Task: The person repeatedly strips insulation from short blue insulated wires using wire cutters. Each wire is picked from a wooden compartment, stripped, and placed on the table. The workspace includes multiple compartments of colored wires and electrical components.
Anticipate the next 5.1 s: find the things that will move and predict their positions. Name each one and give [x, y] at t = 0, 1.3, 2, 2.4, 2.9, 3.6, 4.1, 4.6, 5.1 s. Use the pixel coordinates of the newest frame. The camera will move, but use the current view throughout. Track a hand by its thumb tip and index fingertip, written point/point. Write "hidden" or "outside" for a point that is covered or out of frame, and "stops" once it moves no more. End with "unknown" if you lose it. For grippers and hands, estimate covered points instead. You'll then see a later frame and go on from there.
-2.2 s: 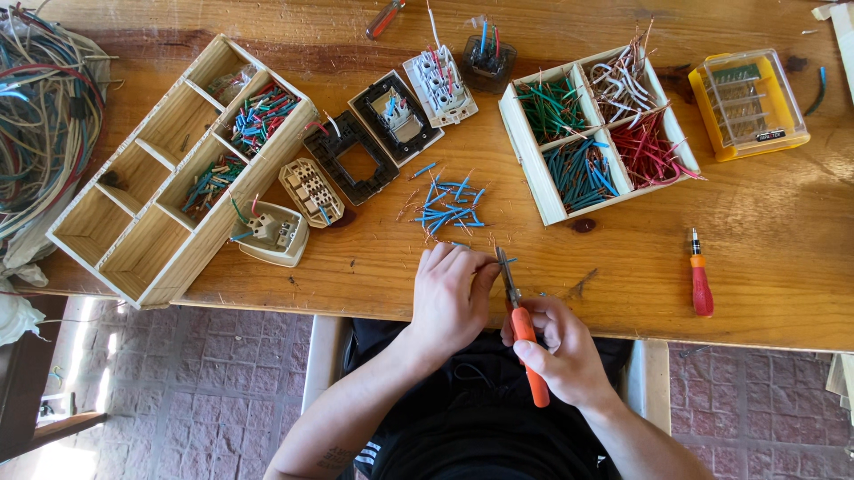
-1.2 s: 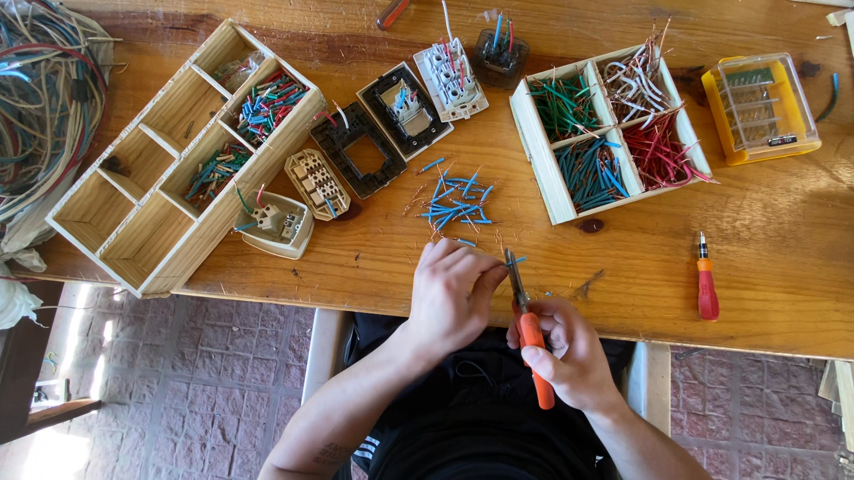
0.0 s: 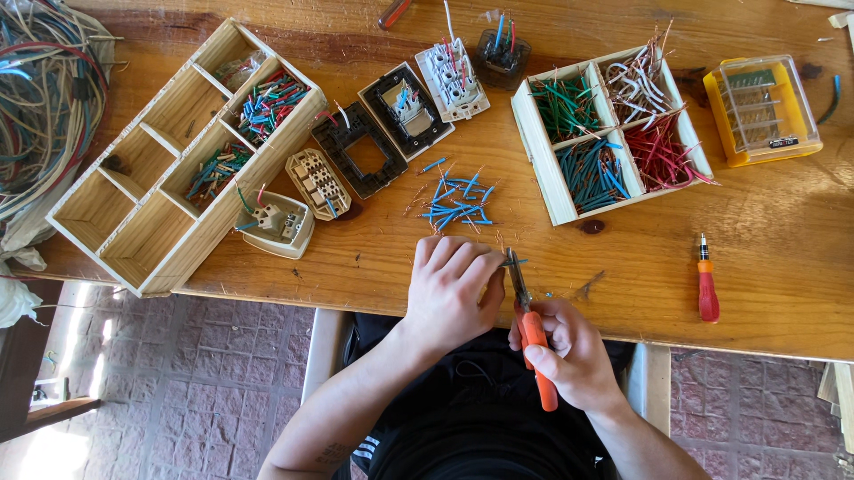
orange-handled wire cutters: [530, 323] [526, 331] [536, 261] stops
left hand: [501, 264]/[501, 260] [492, 273]/[490, 296] [493, 257]/[495, 250] [495, 259]/[498, 250] [500, 263]/[507, 254] [507, 265]/[510, 254] [508, 266]/[510, 255] [502, 262]/[505, 259] [507, 258]/[509, 253]
right hand: [528, 347]/[524, 315] [520, 360]/[523, 320] [510, 287]/[543, 237] [516, 250]/[506, 254] [537, 250]/[525, 265] [539, 247]/[527, 259] [537, 250]/[525, 259] [534, 254]/[522, 261] [518, 256]/[509, 266]

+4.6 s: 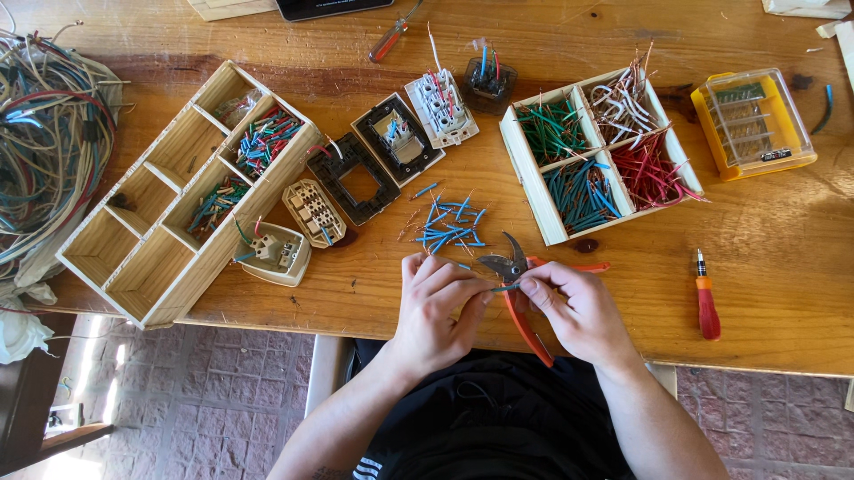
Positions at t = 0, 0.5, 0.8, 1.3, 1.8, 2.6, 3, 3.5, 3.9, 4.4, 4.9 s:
short blue wire: [504, 288] [502, 291] [501, 294] [503, 295] [502, 290] [479, 289] [450, 231] hidden hidden hidden hidden
left hand: [489, 291]/[492, 287] [494, 287]/[496, 281] [497, 293]/[493, 292] [492, 295]/[488, 309] [500, 295]/[498, 299] [474, 294]/[475, 290] [196, 200]/[194, 197] [353, 195]/[352, 188] [563, 184]/[554, 195] [574, 197]/[579, 196] [538, 214]/[539, 216]
right hand: [523, 279]/[513, 286] [508, 282]/[500, 292] [509, 288]/[502, 299] [510, 296]/[505, 293] [505, 292]/[503, 285] [486, 289]/[481, 288] [457, 237]/[455, 233] [547, 266]/[536, 277] [562, 293]/[588, 319] [564, 290]/[588, 311] [564, 293]/[585, 320]

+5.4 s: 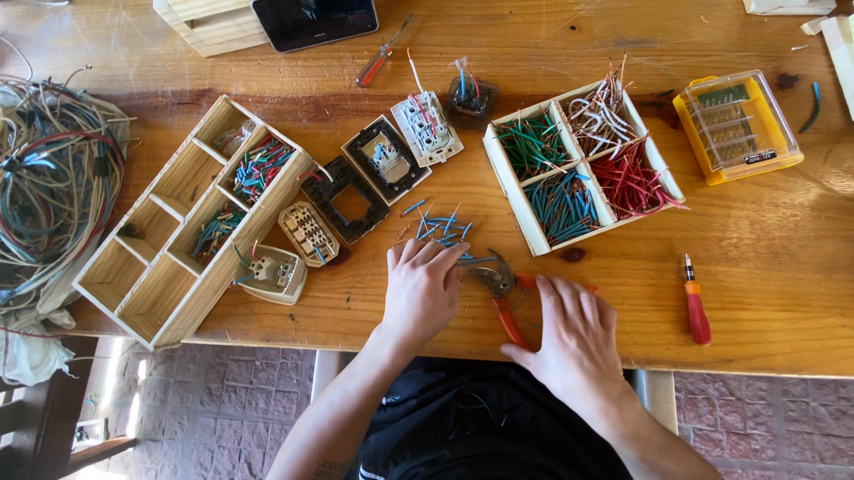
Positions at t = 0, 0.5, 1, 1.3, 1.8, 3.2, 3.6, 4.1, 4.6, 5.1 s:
orange-handled wire cutters: [515, 292] [587, 325] [537, 348] [532, 340] [525, 338] [525, 335] [525, 338] stops
short blue wire: [475, 260] [486, 273] [509, 303] [507, 297] [506, 292] [509, 282] [509, 280] [510, 284] [507, 285] [503, 284]
left hand: [454, 270]/[467, 247] [477, 274]/[478, 272] [486, 303]/[490, 305] [482, 300]/[494, 302] [495, 294]/[488, 299] [498, 286]/[484, 301] [500, 282]/[500, 306] [498, 283]/[497, 305] [497, 291]/[497, 307] [492, 282]/[488, 307]
right hand: [504, 354]/[542, 278] [592, 371]/[569, 318] [530, 359]/[518, 350] [522, 354]/[513, 341] [513, 352]/[505, 342] [514, 352]/[511, 332] [513, 353]/[510, 338] [514, 360]/[509, 340] stops

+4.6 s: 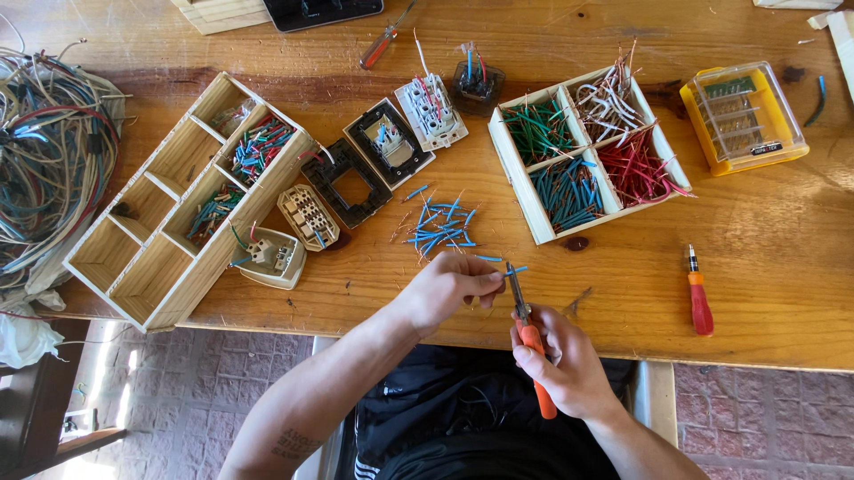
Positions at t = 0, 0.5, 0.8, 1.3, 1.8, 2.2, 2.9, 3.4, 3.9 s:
orange-handled wire cutters: [527, 331] [527, 332] [554, 297] [540, 282] [540, 282] [540, 282] [540, 282] [540, 282] [552, 293]
short blue wire: [512, 272] [508, 271] [494, 263] [508, 287] [512, 300] [427, 228] hidden hidden hidden
left hand: [502, 278]/[502, 294] [497, 269]/[493, 295] [484, 266]/[480, 264] [498, 284]/[497, 286] [498, 298]/[497, 309] [434, 228]/[435, 223] [484, 314]/[483, 292] [175, 221]/[165, 213] [462, 259]/[471, 247]
right hand: [517, 348]/[511, 329] [515, 349]/[511, 326] [537, 328]/[565, 273] [520, 277]/[507, 297] [522, 304]/[524, 291] [533, 260]/[523, 254] [491, 307]/[468, 276] [537, 321]/[562, 263] [564, 336]/[591, 288]

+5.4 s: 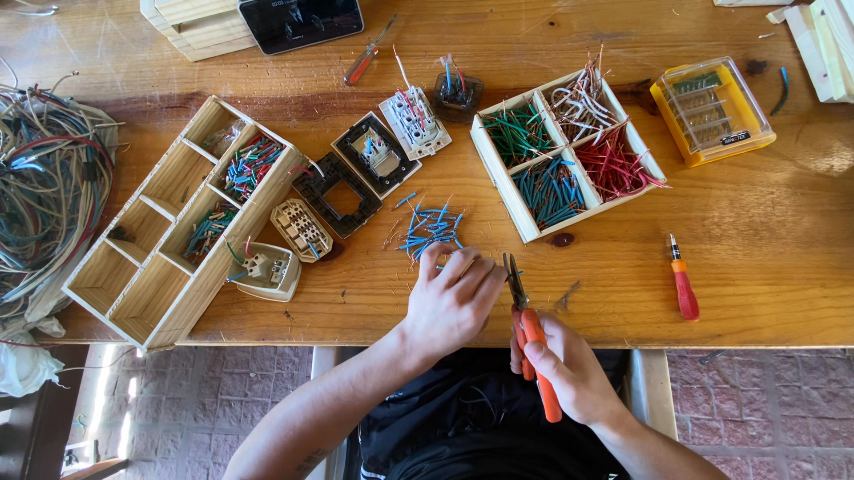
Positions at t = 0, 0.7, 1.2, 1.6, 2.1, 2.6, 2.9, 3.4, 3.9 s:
orange-handled wire cutters: [527, 323] [520, 323] [522, 323] [525, 326] [526, 327] [523, 332] [529, 291] [520, 279] [520, 279]
short blue wire: [507, 275] [504, 271] [506, 268] [506, 267] [506, 264] [499, 272] [475, 248] [487, 262] [495, 288]
left hand: [488, 271]/[496, 273] [495, 276]/[495, 286] [493, 272]/[493, 286] [494, 270]/[481, 281] [492, 268]/[482, 277] [487, 272]/[484, 296] [468, 253]/[470, 262] [494, 271]/[495, 272] [483, 283]/[485, 284]
right hand: [529, 342]/[510, 338] [515, 346]/[516, 340] [518, 348]/[516, 338] [523, 351]/[515, 339] [524, 350]/[515, 336] [518, 360]/[517, 330] [522, 333]/[552, 284] [485, 289]/[485, 262] [501, 288]/[496, 308]

